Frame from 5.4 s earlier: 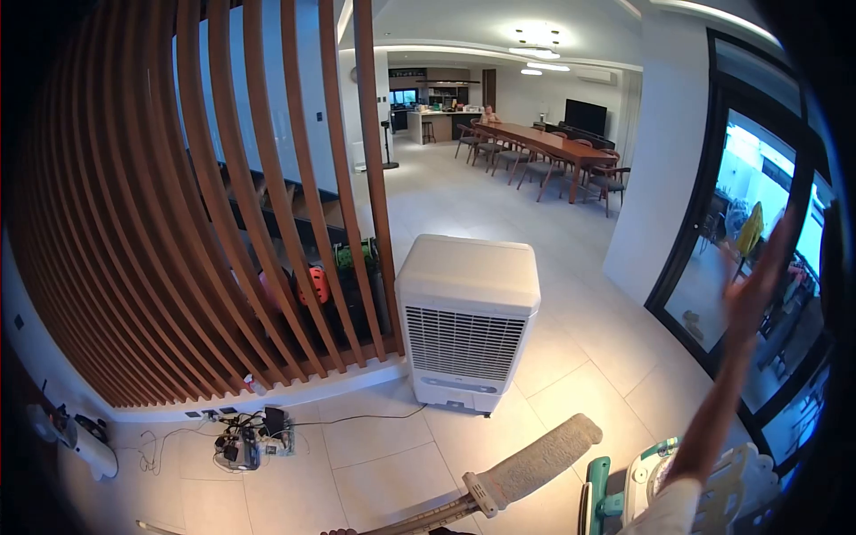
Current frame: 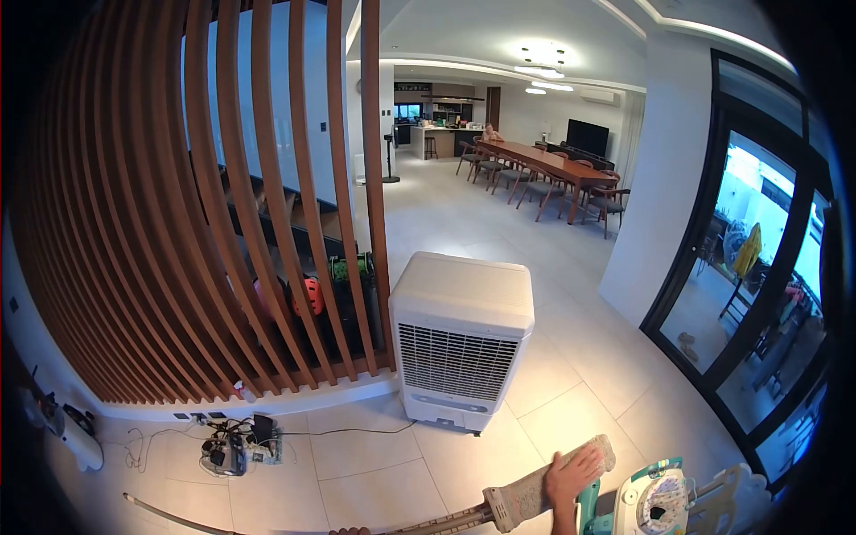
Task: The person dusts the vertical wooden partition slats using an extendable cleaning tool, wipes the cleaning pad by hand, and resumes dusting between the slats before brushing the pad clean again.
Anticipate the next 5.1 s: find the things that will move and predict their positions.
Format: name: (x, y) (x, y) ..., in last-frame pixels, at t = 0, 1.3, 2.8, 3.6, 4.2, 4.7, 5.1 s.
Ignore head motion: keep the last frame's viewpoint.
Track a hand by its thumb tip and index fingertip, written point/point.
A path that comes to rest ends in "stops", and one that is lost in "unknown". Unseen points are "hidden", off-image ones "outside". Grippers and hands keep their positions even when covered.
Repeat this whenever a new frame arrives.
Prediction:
right hand: (556, 457)/(589, 446) (562, 455)/(589, 439) (562, 468)/(591, 456) (593, 441)/(620, 429) (560, 454)/(590, 440) (590, 436)/(619, 424) (622, 432)/(618, 450)

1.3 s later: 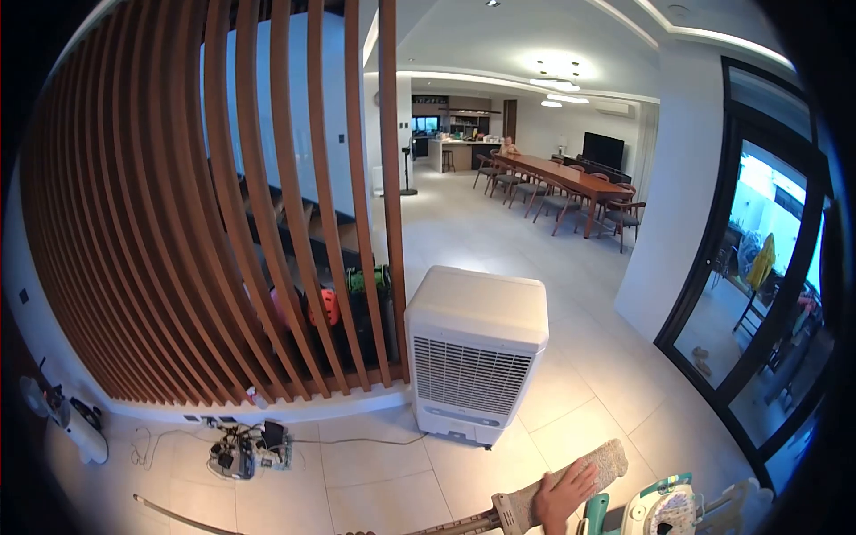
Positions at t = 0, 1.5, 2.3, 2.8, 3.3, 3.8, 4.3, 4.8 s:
right hand: (571, 469)/(599, 453) (570, 482)/(600, 471) (602, 455)/(630, 443) (569, 468)/(599, 455) (600, 450)/(629, 439) (631, 447)/(628, 465) unknown

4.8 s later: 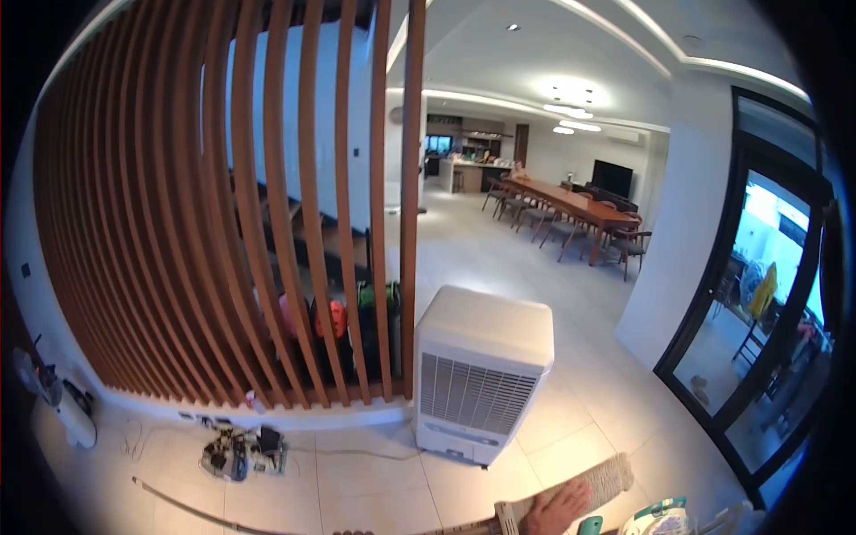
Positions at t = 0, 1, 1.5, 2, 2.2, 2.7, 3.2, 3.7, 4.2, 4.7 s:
extendable flat duster with grey microfiber pad: (476, 528) outside outside (419, 532) outside outside (452, 532) outside outside (333, 529)
right hand: (538, 500)/(574, 485) (639, 465)/(632, 483) unknown

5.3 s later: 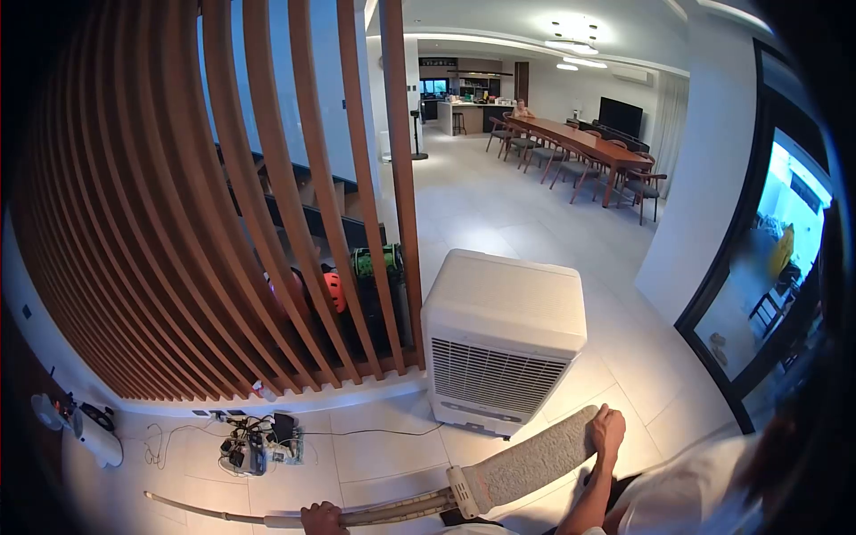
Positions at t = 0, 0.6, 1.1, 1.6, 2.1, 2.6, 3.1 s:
extendable flat duster with grey microfiber pad: (427, 504) (496, 464) (499, 459) (493, 467) (470, 482) (424, 524) (423, 508)
left hand: (338, 520)/(338, 516) (401, 492)/(399, 485) (401, 483)/(401, 475) (392, 483)/(391, 479) (379, 498)/(374, 489) (337, 523)/(334, 514) (369, 519)/(368, 510)
right hand: (606, 405)/(602, 422) (588, 410)/(616, 397) (622, 393)/(648, 387) (639, 395)/(644, 405) (553, 443)/(588, 433) (626, 473)/(643, 455) (535, 523)/(532, 505)

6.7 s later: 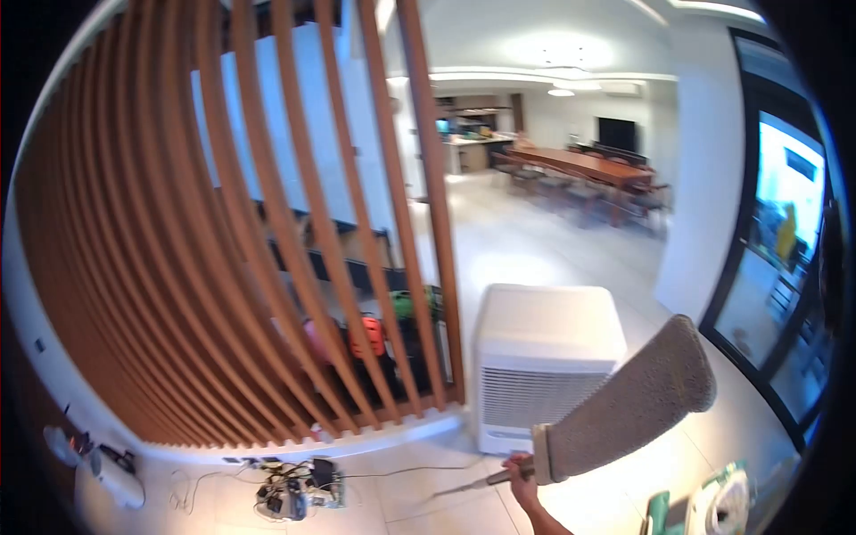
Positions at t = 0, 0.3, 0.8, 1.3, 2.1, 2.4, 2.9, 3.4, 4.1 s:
extendable flat duster with grey microfiber pad: (508, 475) (534, 507) (563, 511) (584, 491) (652, 465) (657, 459) (653, 466) (650, 479) (618, 494)
left hand: outside outside outside outside outside/(533, 531) outside (625, 513)/(610, 486) (614, 514)/(605, 505) (599, 522)/(590, 516)
right hand: (510, 467)/(513, 462) (526, 505)/(528, 499) (550, 511)/(552, 504) (573, 495)/(572, 489) (635, 477)/(627, 476) (650, 465)/(641, 466) (628, 481)/(619, 484) (651, 472)/(646, 472) (714, 442)/(711, 445)

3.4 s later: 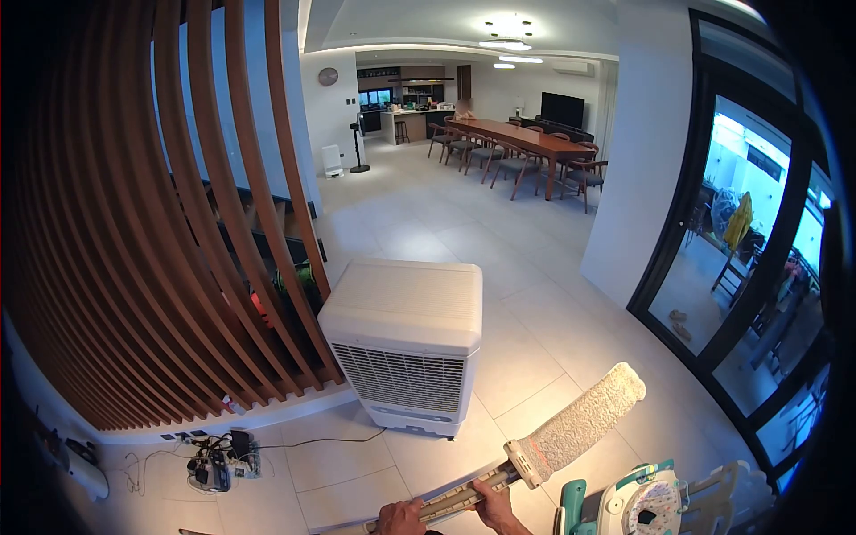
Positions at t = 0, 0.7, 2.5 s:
extendable flat duster with grey microfiber pad: (477, 490) (450, 495) (472, 493)
left hand: (428, 517)/(420, 504) (422, 520)/(415, 511) (417, 527)/(409, 519)
right hand: (477, 482)/(476, 480) (551, 474)/(549, 475) (591, 427)/(618, 421)

